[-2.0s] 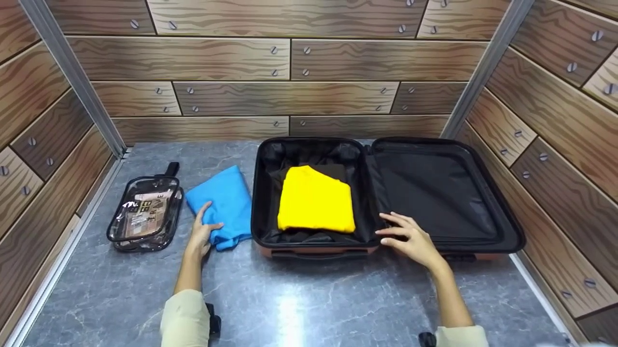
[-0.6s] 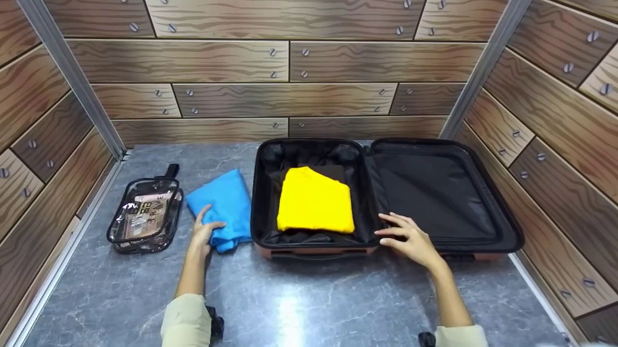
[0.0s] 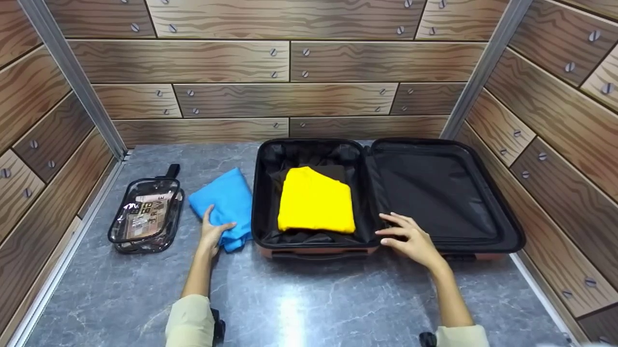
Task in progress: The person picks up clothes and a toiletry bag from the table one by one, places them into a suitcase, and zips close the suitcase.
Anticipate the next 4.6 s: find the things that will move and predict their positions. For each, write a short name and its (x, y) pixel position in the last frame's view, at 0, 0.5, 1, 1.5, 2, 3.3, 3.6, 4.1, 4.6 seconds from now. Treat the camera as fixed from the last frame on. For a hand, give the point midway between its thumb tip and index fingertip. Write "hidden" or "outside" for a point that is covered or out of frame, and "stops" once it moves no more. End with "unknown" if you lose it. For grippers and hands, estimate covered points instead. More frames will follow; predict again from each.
folded blue shirt: (225, 206) (225, 206) (224, 203) (220, 196) (213, 188) (247, 174) (259, 176) (281, 181) (299, 183)
left hand: (234, 217) (233, 216) (229, 211) (223, 204) (215, 196) (247, 181) (259, 181) (280, 183) (299, 184)

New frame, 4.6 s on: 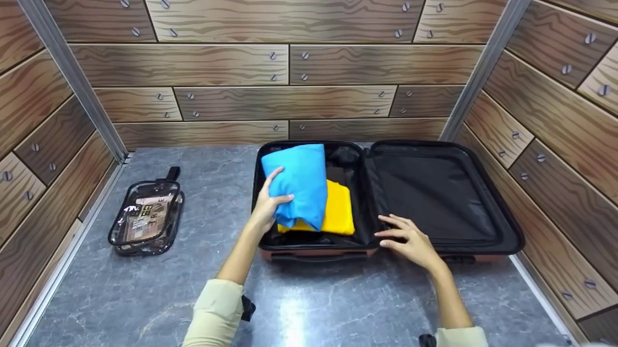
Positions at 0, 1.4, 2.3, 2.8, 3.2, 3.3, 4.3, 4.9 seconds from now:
folded blue shirt: (298, 185) (313, 191) (309, 195) stops
left hand: (298, 186) (315, 192) (312, 201) (307, 198) (304, 197) (303, 196) (285, 185) (218, 188)

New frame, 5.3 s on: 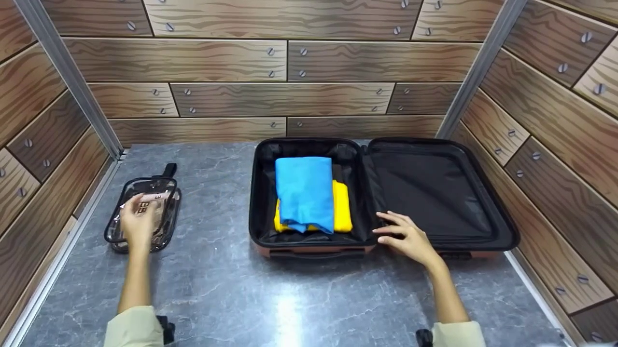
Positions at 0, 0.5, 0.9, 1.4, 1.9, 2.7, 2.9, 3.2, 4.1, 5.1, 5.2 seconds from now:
clear toiletry bag with black trim: (144, 213) (144, 213) (144, 214) (149, 214) (154, 217) (157, 217) (156, 214) (158, 206) (179, 195) (214, 186) (218, 185)
left hand: (164, 203) (134, 226) (140, 229) (149, 232) (160, 232) (159, 229) (158, 227) (160, 221) (180, 209) (212, 200) (216, 199)

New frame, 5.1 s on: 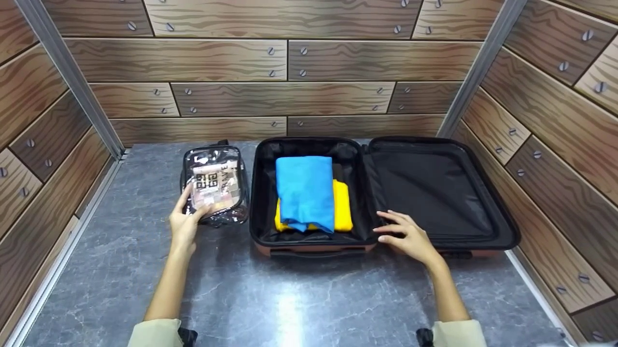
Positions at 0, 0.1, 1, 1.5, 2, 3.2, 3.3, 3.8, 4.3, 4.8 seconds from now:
clear toiletry bag with black trim: (214, 185) (218, 184) (251, 179) (270, 178) (285, 178) (306, 176) (307, 177) (307, 182) stops
left hand: (213, 199) (217, 198) (249, 193) (265, 189) (281, 188) (305, 186) (305, 187) (306, 191) stops

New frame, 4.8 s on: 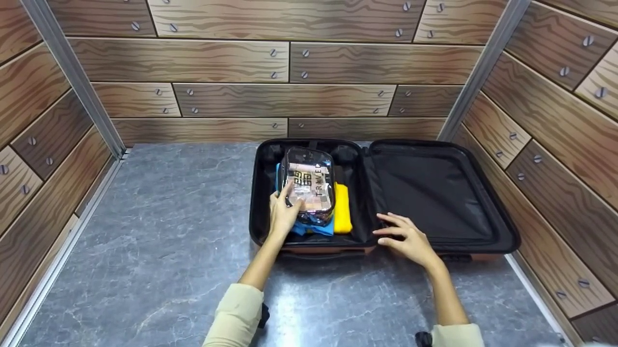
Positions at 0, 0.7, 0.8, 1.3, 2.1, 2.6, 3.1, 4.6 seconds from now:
left hand: (307, 195) (287, 206) (285, 214) (283, 226) stops
right hand: (384, 240) (384, 240) (384, 240) (384, 240) (507, 225) (509, 238) (505, 240) (525, 192)

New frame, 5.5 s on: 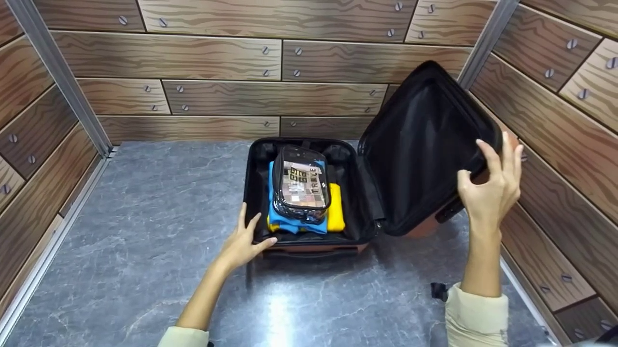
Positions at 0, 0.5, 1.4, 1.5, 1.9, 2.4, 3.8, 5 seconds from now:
rose-gold hard-shell suitcase: (376, 178) (373, 177) (367, 176) (365, 176) (360, 175) (356, 174) (336, 171) (322, 174)
right hand: (478, 163) (464, 158) (433, 153) (429, 152) (413, 153) (398, 157) (350, 166) (294, 207)

